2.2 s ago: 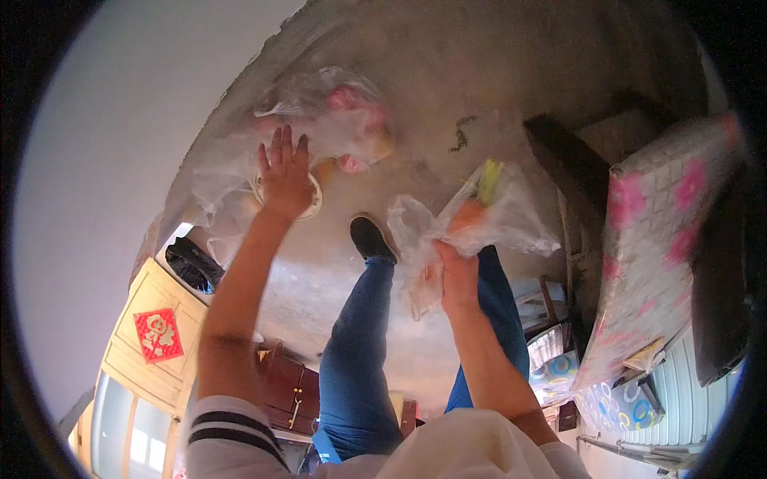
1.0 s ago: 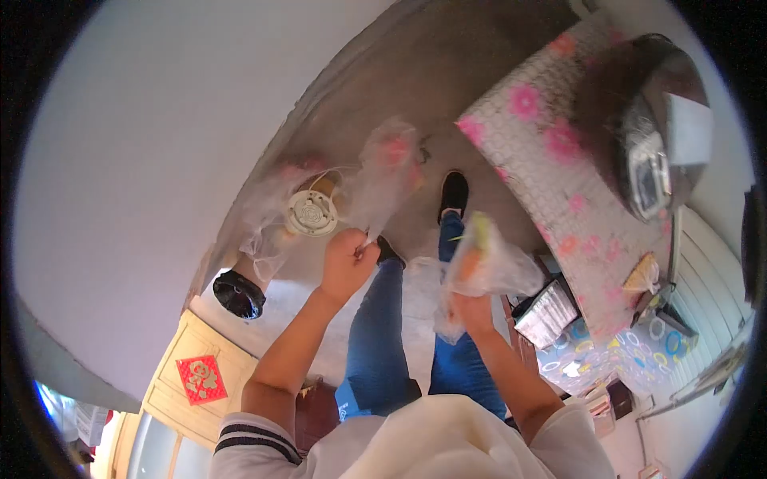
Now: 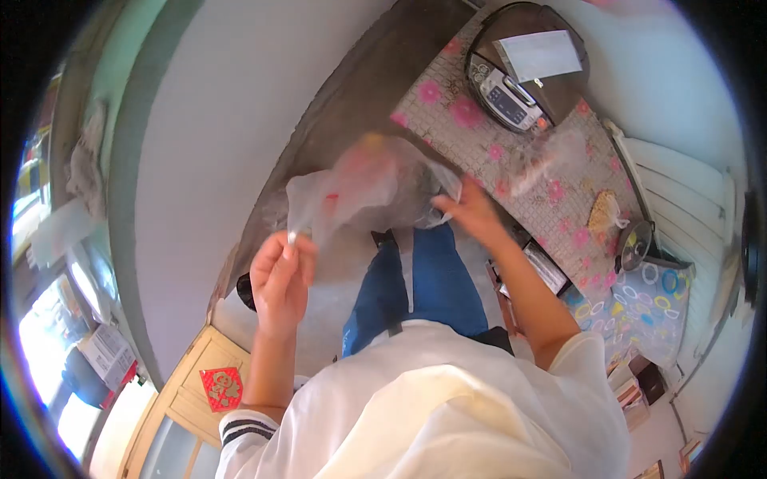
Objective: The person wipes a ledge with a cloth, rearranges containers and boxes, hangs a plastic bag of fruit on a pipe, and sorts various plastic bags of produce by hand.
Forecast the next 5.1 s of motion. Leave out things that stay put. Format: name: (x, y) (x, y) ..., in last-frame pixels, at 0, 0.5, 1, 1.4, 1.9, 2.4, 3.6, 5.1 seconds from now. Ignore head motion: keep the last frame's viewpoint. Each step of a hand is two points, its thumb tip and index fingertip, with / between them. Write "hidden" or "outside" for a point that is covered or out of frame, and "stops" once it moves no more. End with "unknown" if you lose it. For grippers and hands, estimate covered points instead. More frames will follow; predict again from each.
clear bag with yellow and brown produce: (366, 186) (311, 342) (309, 343) (310, 354) (311, 352) (316, 366) (278, 345) (380, 294)
clear bag of tomatoes: (357, 174) (289, 375) (298, 325) (305, 337) (318, 334) (315, 347) (355, 421) (589, 190)
left hand: (286, 247)/(307, 248) (235, 407)/(244, 365) (235, 426)/(240, 396) (245, 393)/(255, 373) (253, 375)/(266, 374) (273, 379)/(289, 385) (256, 347)/(267, 334) (392, 342)/(381, 307)
right hand: (445, 193)/(450, 189) (395, 306)/(408, 280) (360, 310)/(357, 304) (412, 348)/(406, 347) (439, 340)/(446, 336) (295, 370)/(300, 379) outside (648, 206)/(648, 214)

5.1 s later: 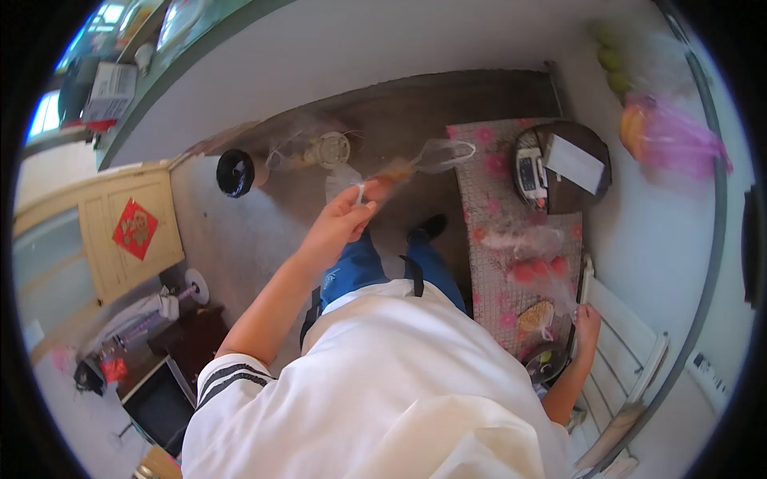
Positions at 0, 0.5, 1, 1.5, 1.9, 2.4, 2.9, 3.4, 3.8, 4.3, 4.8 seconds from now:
clear bag with yellow and brown produce: (389, 175) (294, 215) (218, 205) (226, 202) (240, 214) (224, 224) (180, 234) (212, 216) (304, 255) (408, 309) (437, 304)
large clear plastic bag: hidden hidden (311, 128) (311, 128) (300, 129) (275, 126) (227, 182) (249, 230) (345, 264) (395, 303) (424, 316)
red onion: hidden hidden hidden hidden (286, 134) (251, 136) (209, 204) (265, 231) (313, 252) (367, 275) (415, 294)
left hand: (374, 205)/(380, 186) (284, 227)/(295, 209) (219, 231)/(227, 222) (227, 227)/(231, 226) (238, 239)/(242, 236) (224, 246)/(227, 242) (184, 248)/(191, 236) (211, 251)/(218, 234) (263, 303)/(273, 265) (332, 364)/(353, 310) (377, 374)/(392, 313)
right hand: (581, 308)/(577, 314) (557, 298)/(565, 295) (328, 212)/(329, 210) (294, 134)/(297, 139) (296, 110)/(294, 111) (267, 105)/(267, 110) (203, 162)/(204, 161) (245, 268)/(238, 263) (331, 254)/(331, 253) (382, 272)/(386, 264) (399, 293)/(398, 285)

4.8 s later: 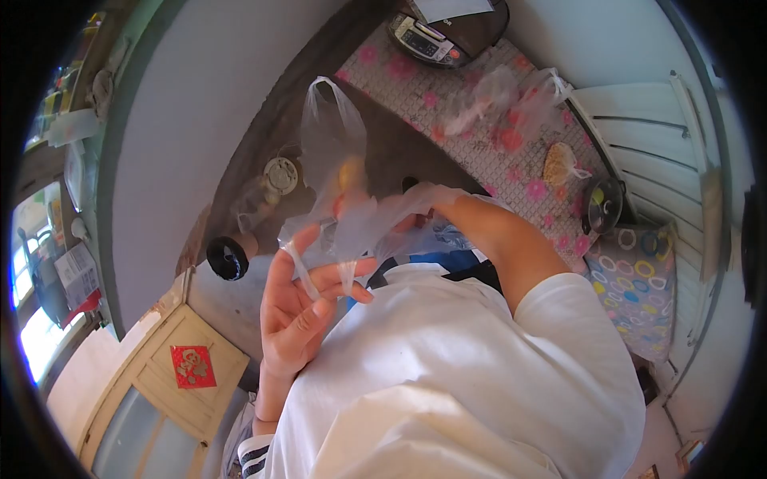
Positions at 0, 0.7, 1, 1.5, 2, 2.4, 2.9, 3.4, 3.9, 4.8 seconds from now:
clear bag with yellow and brown produce: (338, 174) (360, 182) (350, 176) (334, 180) (315, 199) (307, 200) (300, 224) (306, 192) (310, 195) (419, 139)
large clear plastic bag: (401, 222) (419, 231) (417, 222) (424, 218) (472, 221) (492, 200) (435, 198) (447, 210) (463, 182) (466, 115)
red onion: (413, 222) (416, 232) (434, 227) (435, 225) (420, 233) (399, 243) (416, 230) (421, 238) (417, 241) (560, 234)
left hand: (325, 306)/(312, 226) (335, 274)/(318, 220) (335, 252)/(313, 205) (340, 239)/(316, 198) (315, 228)/(308, 200) (344, 211)/(334, 189) (291, 228)/(280, 207) (289, 237)/(279, 214) (344, 205)/(339, 185) (400, 99)/(415, 103)
right hand: (380, 227)/(378, 222) (394, 247)/(392, 247) (400, 228)/(398, 232) (399, 218)/(398, 221) (400, 231)/(396, 239) (398, 237)/(387, 247) (457, 191)/(415, 209) (481, 179)/(430, 197) (486, 173)/(432, 187) (623, 259)/(603, 214)

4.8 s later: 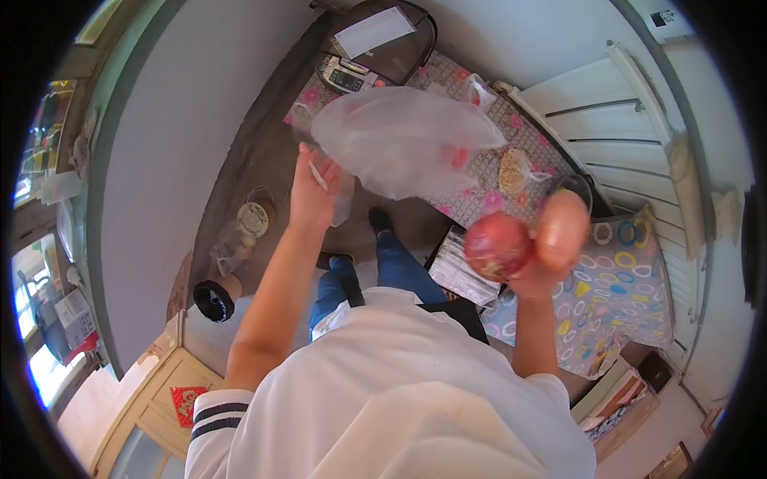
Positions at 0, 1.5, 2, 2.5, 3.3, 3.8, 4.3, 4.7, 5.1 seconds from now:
clear bag with carrot and celery: (411, 120) (411, 120) (411, 120) (411, 120) (411, 120) (415, 119) (417, 121) (426, 126) (412, 127)
clear bag with yellow and brown produce: (330, 180) (261, 259) (255, 262) (265, 239) (339, 203) (338, 200) (323, 207) (321, 210) (313, 226)
large clear plastic bag: (401, 141) (376, 148) (376, 148) (376, 148) (287, 194) (288, 224) (286, 238) (283, 243) (281, 257)
red onion: (497, 245) (255, 279) hidden hidden hidden hidden hidden hidden hidden
left hand: (304, 148)/(325, 147) (169, 331)/(210, 280) (181, 319)/(216, 286) (234, 271)/(240, 257) (286, 239)/(291, 235) (295, 247)/(293, 242) (289, 253)/(289, 249) (286, 263)/(286, 258) (285, 278)/(286, 274)
right hand: (561, 261)/(533, 216) (266, 299)/(268, 289) (331, 227)/(337, 218) (248, 295)/(245, 287) (295, 274)/(298, 265) (410, 120)/(421, 110) (455, 180)/(456, 183) (390, 140)/(396, 141) (380, 122)/(380, 125)

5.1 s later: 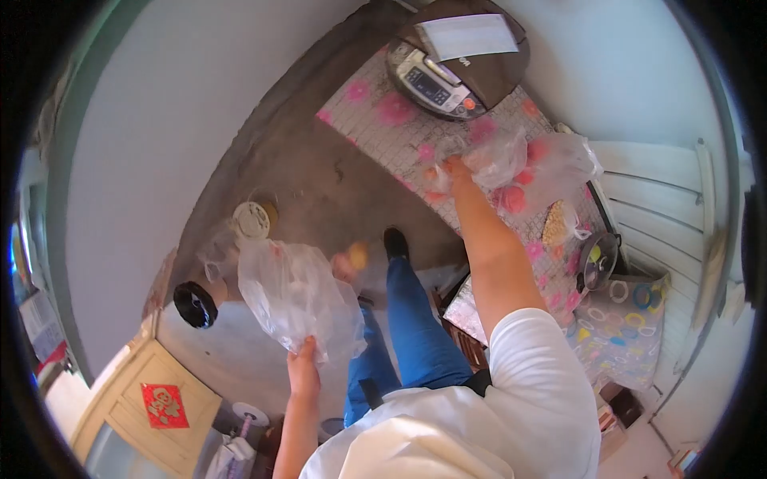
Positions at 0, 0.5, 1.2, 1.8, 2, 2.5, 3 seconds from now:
clear bag with carrot and celery: (482, 162) (282, 359) (210, 419) (239, 401) (241, 415) outside hidden
clear bag with yellow and brown produce: (349, 269) (275, 381) hidden hidden hidden (252, 461) (243, 469)
large clear plastic bag: (297, 297) (271, 342) (216, 430) outside outside (260, 462) (256, 450)
left hand: (309, 337)/(307, 327) (257, 393)/(276, 382) outside/(222, 476) outside outside outside outside/(250, 475)
right hand: (444, 146)/(441, 148) (307, 380)/(292, 372) (214, 402)/(211, 407) (236, 373)/(237, 382) (220, 387)/(222, 393) (238, 426)/(242, 421) outside

